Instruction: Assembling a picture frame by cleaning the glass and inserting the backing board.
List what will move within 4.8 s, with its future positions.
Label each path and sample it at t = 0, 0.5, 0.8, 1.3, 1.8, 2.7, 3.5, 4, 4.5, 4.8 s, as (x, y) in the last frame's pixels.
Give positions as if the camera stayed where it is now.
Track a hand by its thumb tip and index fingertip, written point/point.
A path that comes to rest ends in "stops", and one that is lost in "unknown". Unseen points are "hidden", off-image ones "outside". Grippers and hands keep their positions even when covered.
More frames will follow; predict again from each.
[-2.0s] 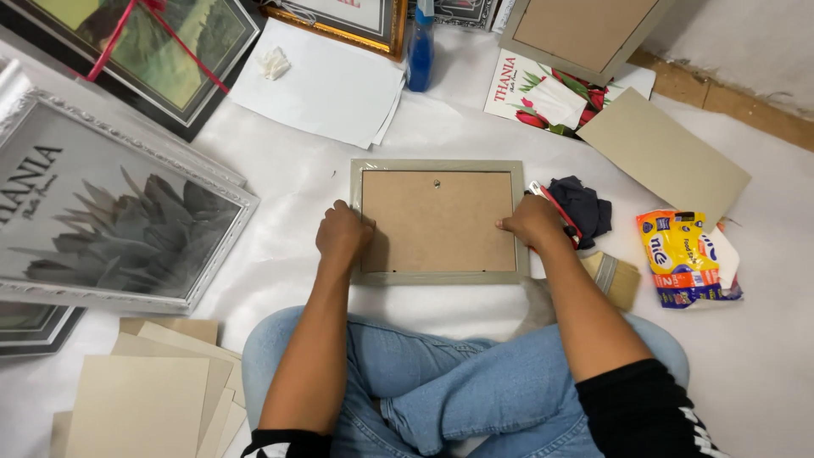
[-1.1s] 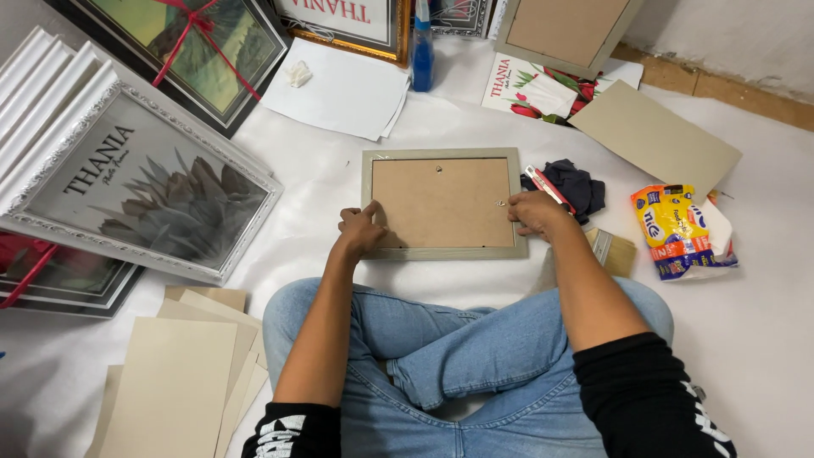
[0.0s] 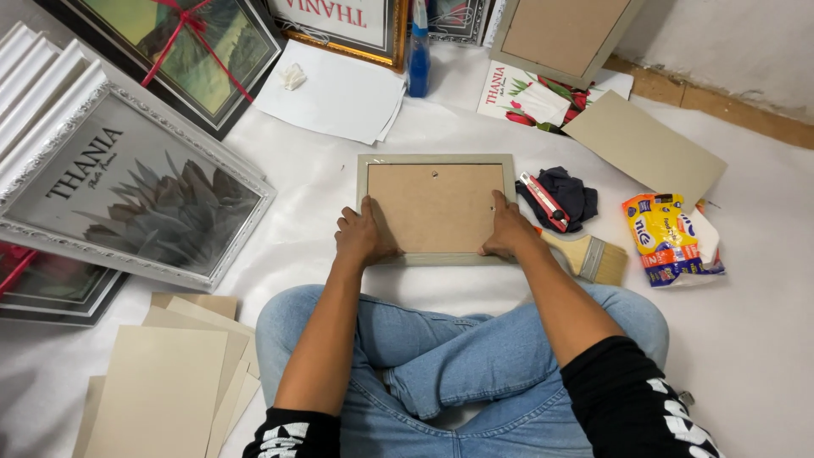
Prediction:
picture frame with brown backing board: (436, 209) (440, 206) (435, 200) (431, 199) (431, 202) (437, 207) (441, 209) (446, 202) (488, 181) (493, 172)
dark cloth with red print: (565, 198) (565, 198) (565, 198) (565, 198) (573, 205) (404, 167) (632, 205) stops
left hand: (399, 253)/(364, 200) (415, 209)/(394, 174) (419, 213)/(393, 163) (417, 215)/(391, 165) (369, 173)/(346, 154) (366, 213)/(356, 203) (370, 205)/(355, 207) (379, 196)/(358, 215) (424, 201)/(392, 199) (468, 153)/(419, 149)
right hand: (480, 255)/(499, 194) (485, 225)/(493, 166) (484, 223)/(485, 163) (483, 223)/(483, 166) (593, 212)/(588, 195) (396, 209)/(381, 187) (506, 219)/(524, 210) (505, 189)/(530, 188) (546, 172)/(552, 152) (559, 139)/(544, 146)

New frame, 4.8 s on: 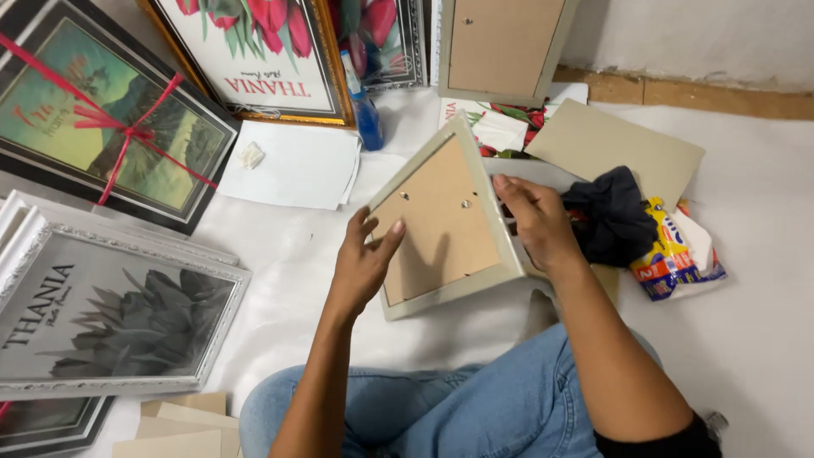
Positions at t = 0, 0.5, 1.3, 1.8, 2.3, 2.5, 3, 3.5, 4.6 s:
picture frame with brown backing board: (443, 223) (363, 217) (340, 212) (337, 212) (343, 219) (345, 215) (336, 216) stops
wide paintbrush with orange tip: (603, 280) (603, 280) (439, 215) (416, 272) (412, 178) (396, 226) (408, 162) (396, 209) (382, 172)
left hand: (405, 217)/(366, 212) (375, 208)/(350, 173) (325, 205)/(316, 176) (324, 206)/(315, 174) (337, 209)/(326, 176) (343, 206)/(330, 175) (325, 216)/(314, 181) (313, 230)/(306, 191) (318, 216)/(311, 180)
right hand: (498, 180)/(488, 187) (502, 259)/(506, 245) (496, 178)/(485, 171) (438, 236)/(437, 238) (469, 184)/(457, 185) (447, 215)/(441, 224) (465, 170)/(455, 177) (432, 197)/(432, 208) (457, 178)/(437, 181)

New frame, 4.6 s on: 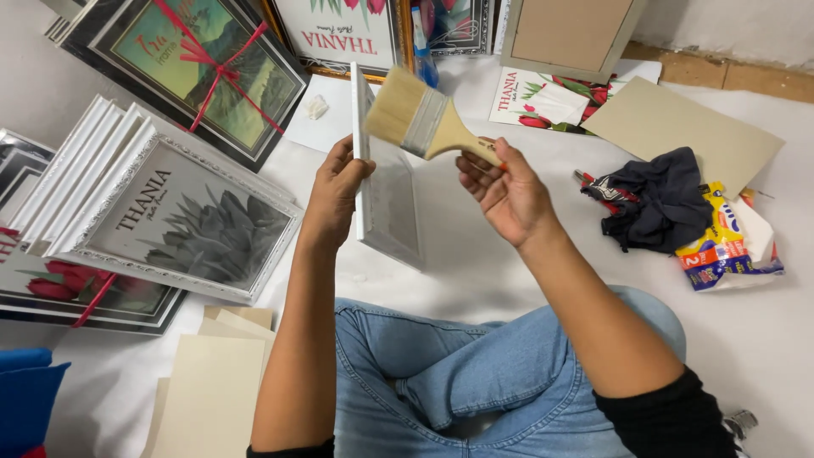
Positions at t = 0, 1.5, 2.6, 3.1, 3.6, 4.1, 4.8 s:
picture frame with brown backing board: (385, 176) (491, 219) (480, 223) (476, 217) (462, 219) stops
wide paintbrush with orange tip: (430, 125) (664, 86) (563, 220) (570, 224) (541, 206) (461, 222) (490, 194)
left hand: (370, 166)/(367, 136) (584, 223)/(562, 188) (391, 211)/(379, 208) (400, 207)/(394, 212) (393, 224)/(384, 229) stops
right hand: (499, 142)/(480, 144) (703, 89)/(687, 89) (553, 193)/(568, 186) (554, 204)/(571, 199) (533, 161)/(544, 173) (469, 219)/(466, 210) (499, 189)/(490, 181)

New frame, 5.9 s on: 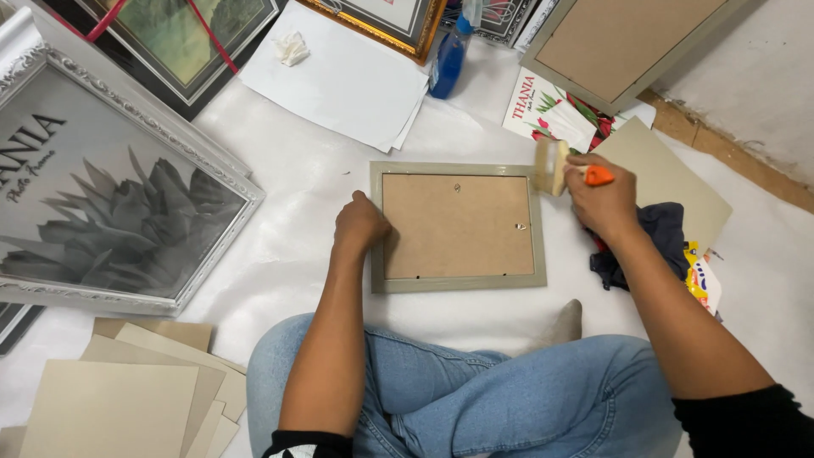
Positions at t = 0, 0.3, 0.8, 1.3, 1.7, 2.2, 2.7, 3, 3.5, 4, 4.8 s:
wide paintbrush with orange tip: (561, 169) (510, 251) (394, 253) (406, 180) (551, 196) (456, 282) (484, 263) (408, 235) (551, 190) (422, 286) (589, 260)
left hand: (382, 230)/(365, 210) (380, 230)/(364, 211) (378, 223)/(370, 216) (386, 227)/(368, 209) (386, 230)/(369, 208) (393, 230)/(371, 210) (393, 206)/(369, 204) (387, 202)/(368, 204) (392, 204)/(372, 204) (396, 207)/(376, 205) (397, 213)/(372, 203)
right hand: (574, 172)/(572, 155) (524, 271)/(519, 261) (413, 245)/(405, 237) (425, 181)/(416, 169) (570, 181)/(565, 180) (467, 283)/(453, 268) (476, 277)/(477, 268) (419, 227)/(412, 220) (573, 176)/(573, 177) (432, 295)/(423, 279) (570, 229)/(583, 215)

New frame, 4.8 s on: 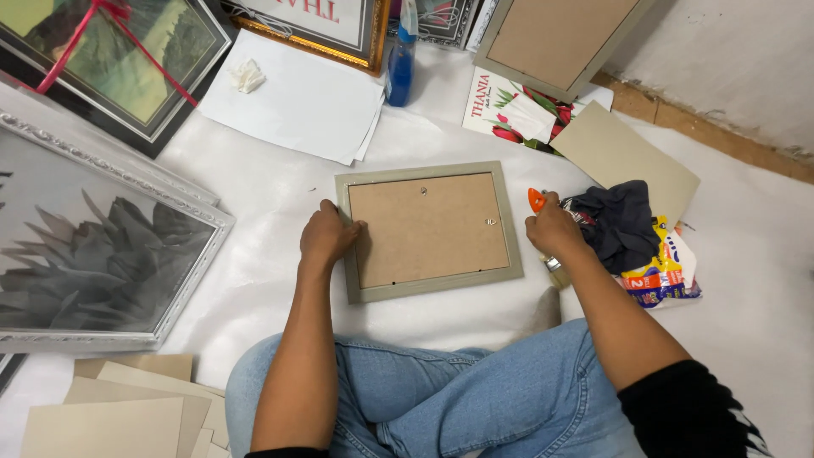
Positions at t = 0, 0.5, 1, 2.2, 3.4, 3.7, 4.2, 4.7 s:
picture frame with brown backing board: (427, 229) (428, 232) (427, 229) (426, 231) (446, 215) (460, 227) (469, 222) (413, 202)
dark cloth with red print: (616, 225) (625, 229) (600, 208) (449, 208) (572, 260) (581, 274) (591, 276) (484, 297)
wide paintbrush with orange tip: (551, 248) (586, 266) stops
left hand: (360, 224)/(335, 217) (355, 229)/(333, 216) (354, 228)/(334, 214) (360, 234)/(337, 213) (370, 219)/(342, 210) (384, 226)/(362, 218) (403, 207)/(380, 190) (432, 205)/(400, 148)
right hand: (533, 220)/(546, 205) (540, 221)/(556, 206) (603, 222)/(610, 225) (475, 251)/(470, 217) (557, 222)/(550, 219) (571, 238)/(563, 235) (573, 232)/(554, 226) (454, 239)/(431, 229)

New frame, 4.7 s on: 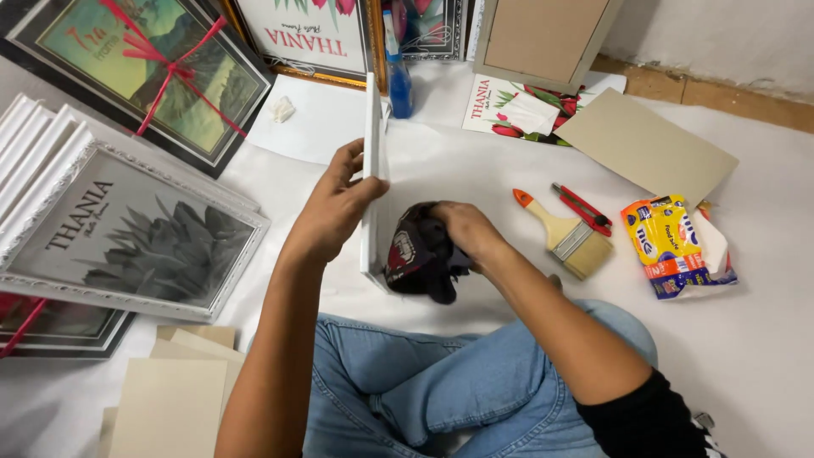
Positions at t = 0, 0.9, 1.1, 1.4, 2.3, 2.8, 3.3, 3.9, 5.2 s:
picture frame with brown backing board: (375, 184) (367, 190) (356, 189) (356, 183) (361, 185) (361, 195) (343, 189) (346, 181) (473, 211)
dark cloth with red print: (422, 252) (390, 266) (362, 161) (364, 118) (389, 245) (405, 265) (347, 131) (406, 210) (582, 255)
left hand: (383, 183)/(366, 144) (354, 194)/(348, 151) (343, 192)/(345, 157) (341, 189)/(346, 153) (353, 186)/(355, 147) (346, 188)/(344, 151) (322, 185)/(326, 157) (329, 185)/(332, 149) (427, 222)/(394, 206)
right hand: (432, 216)/(422, 212) (397, 257)/(390, 246) (358, 184)/(346, 154) (367, 141)/(363, 117) (383, 242)/(387, 230) (399, 263)/(406, 256) (345, 151)/(340, 126) (394, 222)/(395, 228) (534, 191)/(536, 189)

